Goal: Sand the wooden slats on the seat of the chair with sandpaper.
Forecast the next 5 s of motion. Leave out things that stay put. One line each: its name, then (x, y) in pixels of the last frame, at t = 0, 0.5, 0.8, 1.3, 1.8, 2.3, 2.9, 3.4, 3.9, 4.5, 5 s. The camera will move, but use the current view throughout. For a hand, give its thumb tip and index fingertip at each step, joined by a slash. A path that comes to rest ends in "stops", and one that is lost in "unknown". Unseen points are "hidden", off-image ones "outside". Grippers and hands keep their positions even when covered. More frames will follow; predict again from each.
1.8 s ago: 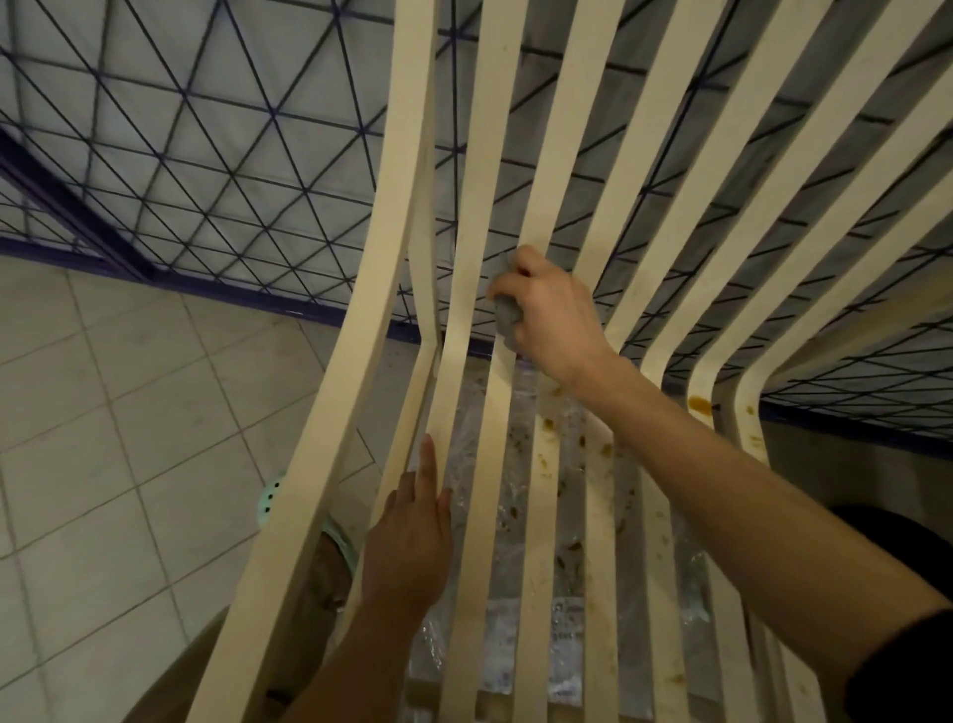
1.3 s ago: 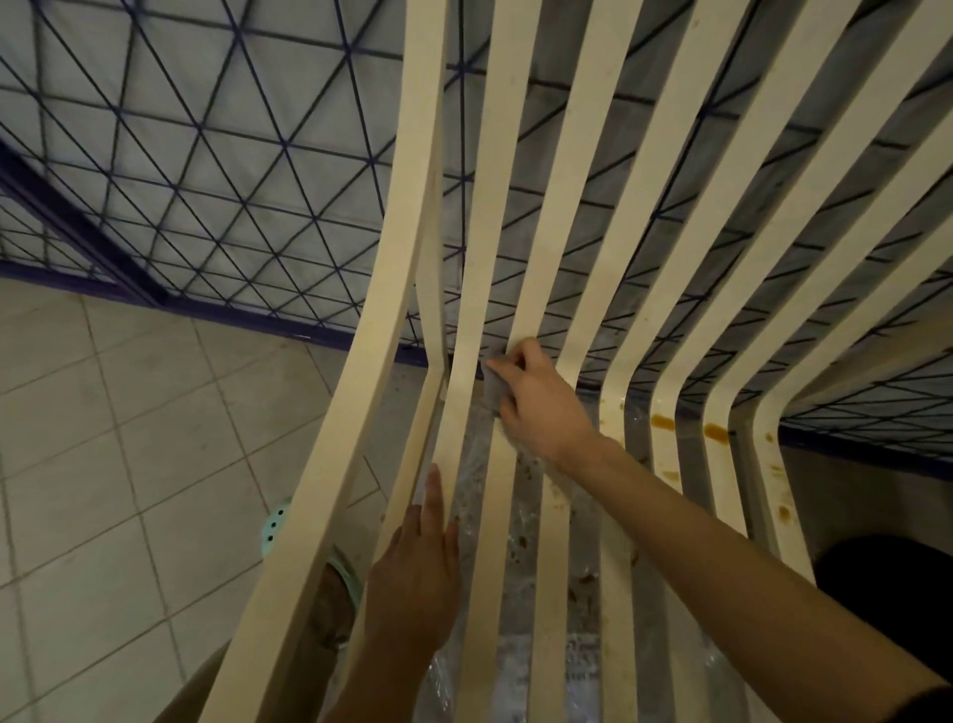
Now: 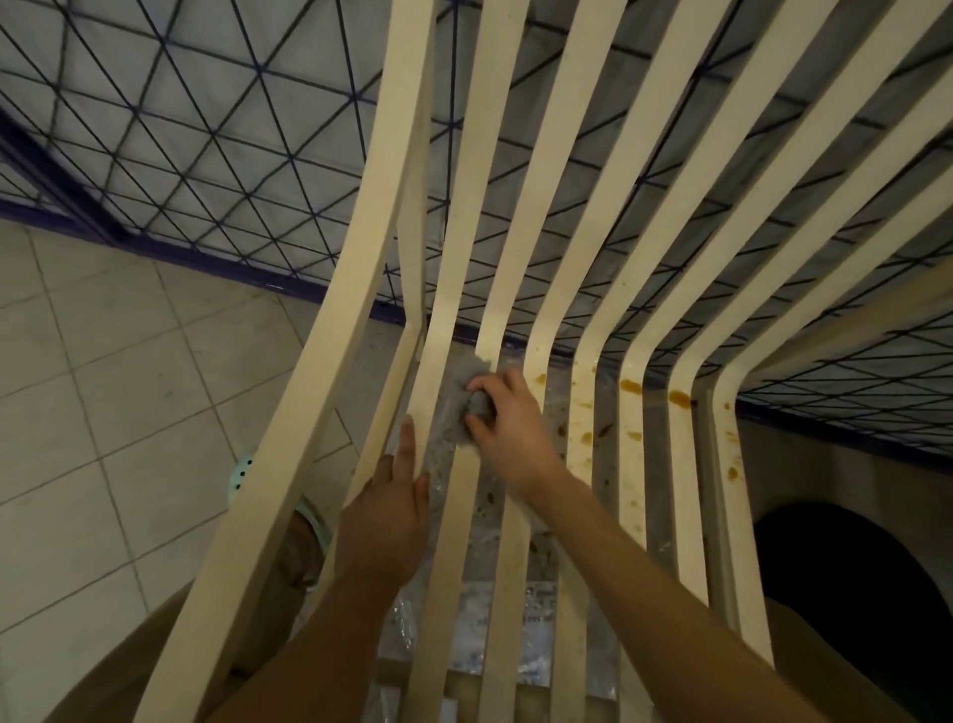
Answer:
grey sandpaper piece: (475, 400) (439, 574) (431, 614) (475, 382) (470, 419) (433, 612) (438, 574) (479, 368) (475, 391) (420, 648) (448, 490)
right hand: (469, 410)/(467, 388) (433, 582)/(426, 570) (423, 618)/(411, 619) (478, 380)/(481, 380) (468, 415)/(464, 415) (426, 614)/(414, 606) (435, 576)/(423, 568) (496, 371)/(488, 367) (486, 387)/(479, 380) (421, 643)/(403, 626) (447, 510)/(439, 502)

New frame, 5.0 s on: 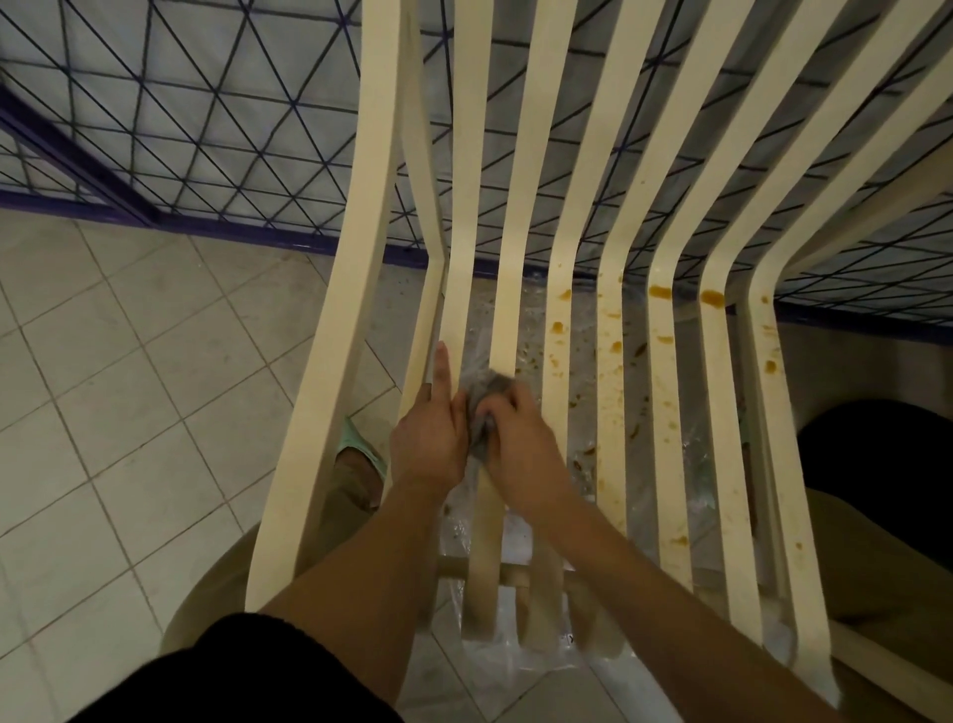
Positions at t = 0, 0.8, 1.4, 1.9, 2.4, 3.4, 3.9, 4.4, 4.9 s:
grey sandpaper piece: (484, 404) (507, 268) (490, 382) (468, 557) (483, 419) (484, 300) (487, 443) (476, 585) (549, 564)
left hand: (461, 386)/(434, 339) (461, 384)/(435, 337) (461, 385)/(436, 339) (459, 385)/(434, 339) (461, 390)/(435, 338) (460, 387)/(433, 340) (460, 389)/(435, 341) (470, 436)/(473, 394) (501, 472)/(486, 417)
right hand: (485, 421)/(476, 415) (515, 278)/(509, 266) (499, 395)/(491, 379) (473, 585)/(462, 555) (488, 450)/(476, 431) (501, 325)/(492, 300) (483, 480)/(473, 440) (482, 605)/(472, 591) (551, 598)/(541, 572)

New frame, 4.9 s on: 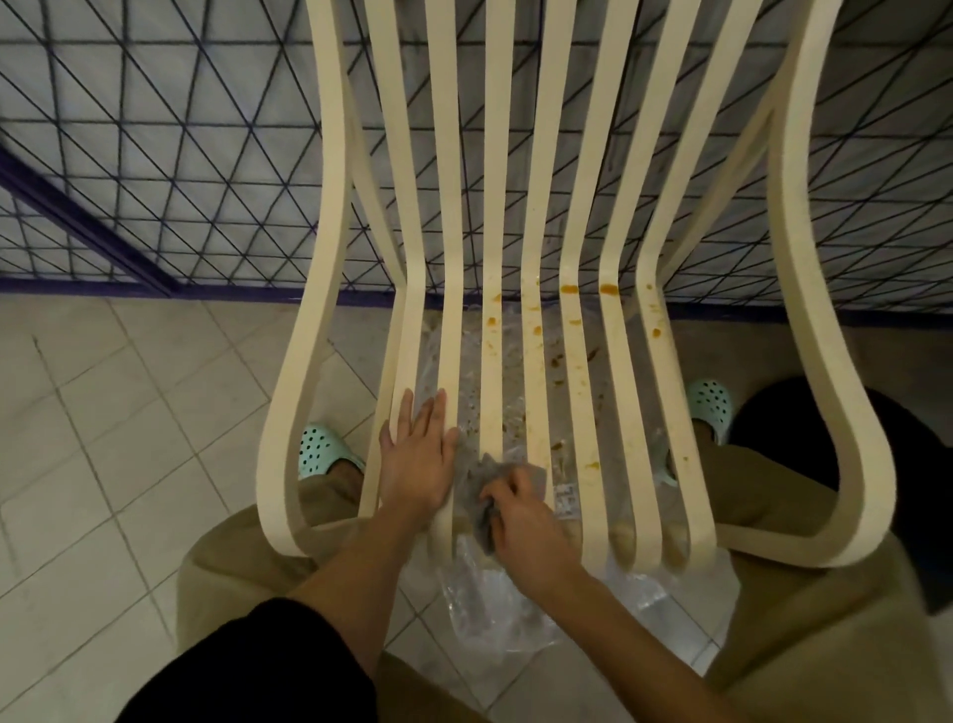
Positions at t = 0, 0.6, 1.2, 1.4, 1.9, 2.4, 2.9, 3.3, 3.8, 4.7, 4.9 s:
grey sandpaper piece: (488, 486) (492, 457) (494, 422) (494, 450) (493, 450) (497, 376) (495, 414) (493, 455) (494, 506) (490, 417) (490, 399)
right hand: (491, 511)/(484, 494) (482, 482)/(481, 460) (491, 443)/(486, 426) (487, 478)/(485, 457) (484, 476)/(484, 453) (495, 395)/(491, 377) (491, 442)/(487, 421) (491, 490)/(484, 466) (488, 549)/(479, 515) (487, 436)/(486, 418) (489, 414)/(488, 398)

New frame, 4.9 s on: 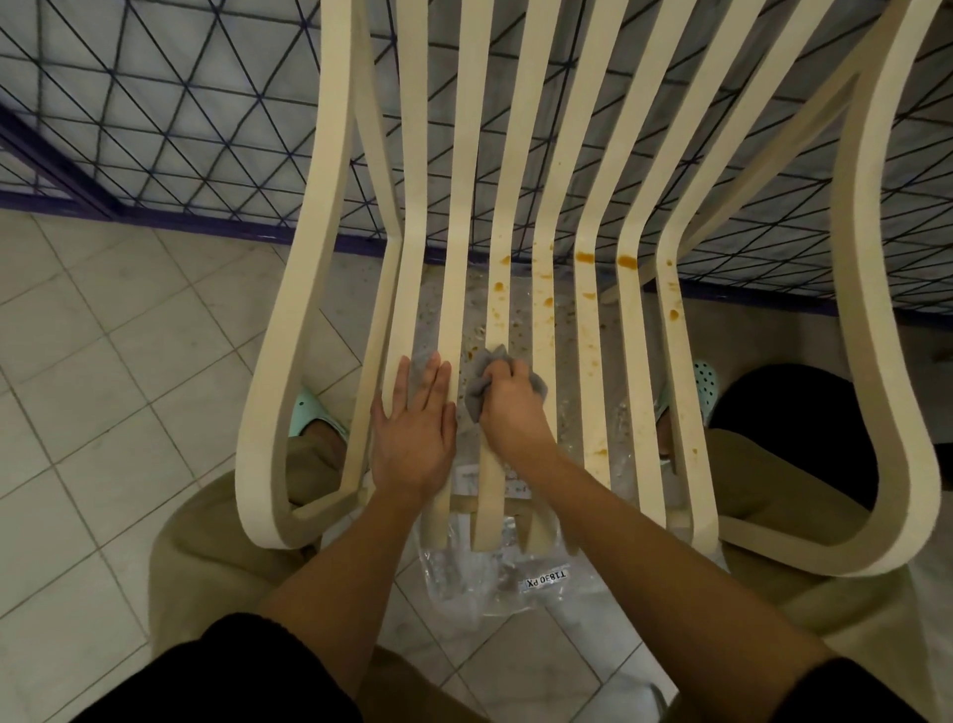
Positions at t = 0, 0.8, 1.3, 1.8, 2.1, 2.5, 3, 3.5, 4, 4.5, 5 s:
grey sandpaper piece: (494, 376) (496, 365) (493, 477) (496, 435) (498, 394) (499, 331) (503, 285) (505, 260) (505, 238) (506, 252) (502, 319)
left hand: (448, 403)/(440, 362) (447, 402)/(441, 364) (452, 395)/(442, 356) (457, 349)/(447, 313) stops
right hand: (493, 392)/(492, 373) (493, 380)/(495, 366) (478, 514)/(483, 483) (492, 458)/(491, 428) (488, 409)/(496, 386) (488, 346)/(505, 317) (496, 306)/(505, 277) (497, 280)/(511, 245) (499, 257)/(508, 229) (498, 271)/(500, 241) (491, 334)/(490, 308)

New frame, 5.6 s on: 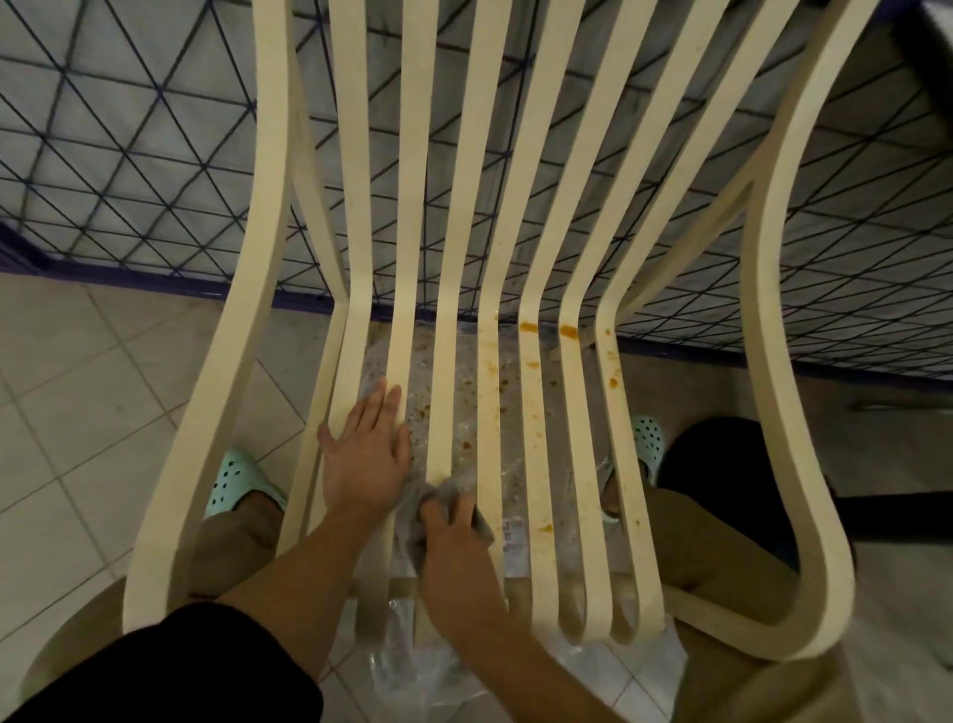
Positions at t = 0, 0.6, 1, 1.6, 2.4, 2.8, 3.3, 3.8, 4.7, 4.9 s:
grey sandpaper piece: (439, 508) (446, 460) (446, 386) (452, 306) (446, 360) (450, 432) (442, 536) (460, 636) (488, 553) (485, 543)
left hand: (402, 422)/(392, 386) (404, 422)/(397, 380) (403, 420)/(399, 381) (403, 417)/(398, 381) (400, 420)/(397, 386) (401, 421)/(397, 386) (405, 524)/(394, 472) (402, 556)/(398, 498) (456, 510)/(450, 457) (456, 511)/(447, 457)
right hand: (429, 540)/(421, 500) (437, 479)/(433, 446) (438, 403)/(440, 368) (447, 319)/(449, 295) (436, 376)/(448, 339) (437, 447)/(442, 407) (428, 568)/(430, 525) (476, 639)/(464, 632) (487, 575)/(501, 518) (484, 562)/(499, 507)

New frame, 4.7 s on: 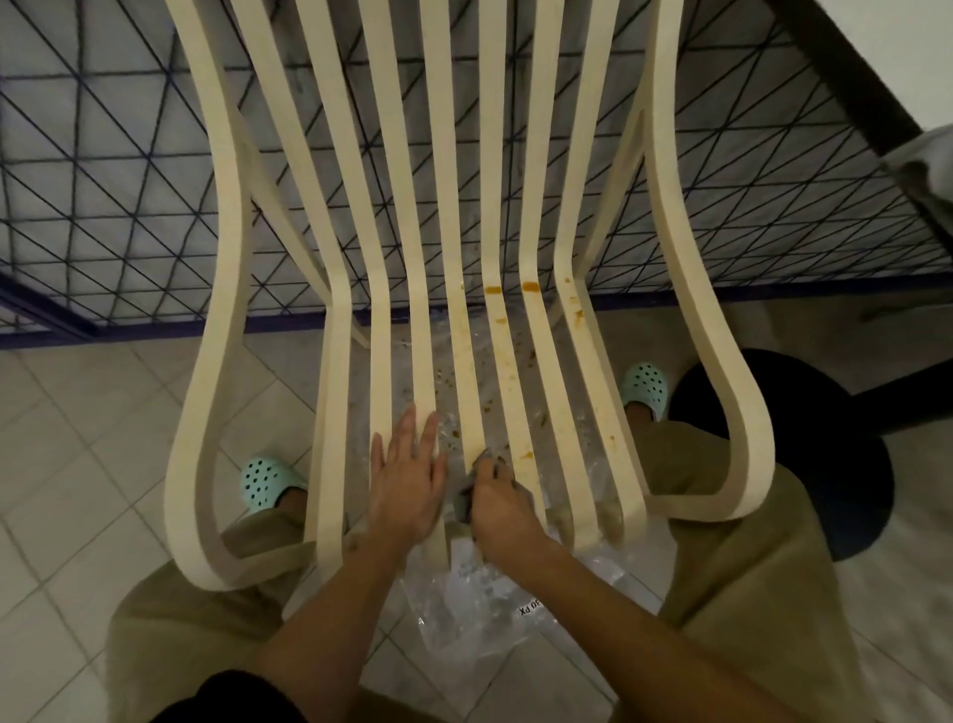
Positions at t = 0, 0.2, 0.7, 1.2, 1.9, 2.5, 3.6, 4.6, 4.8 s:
grey sandpaper piece: (476, 486) (474, 479) (485, 505) (473, 506) (463, 441) (461, 396) (469, 469) (453, 387) (450, 379)
right hand: (478, 504)/(485, 456) (474, 494)/(483, 447) (476, 521)/(486, 464) (470, 513)/(482, 476) (464, 433)/(470, 421) (464, 379)/(466, 377) (465, 492)/(470, 459) (452, 412)/(458, 367) (450, 401)/(460, 358)

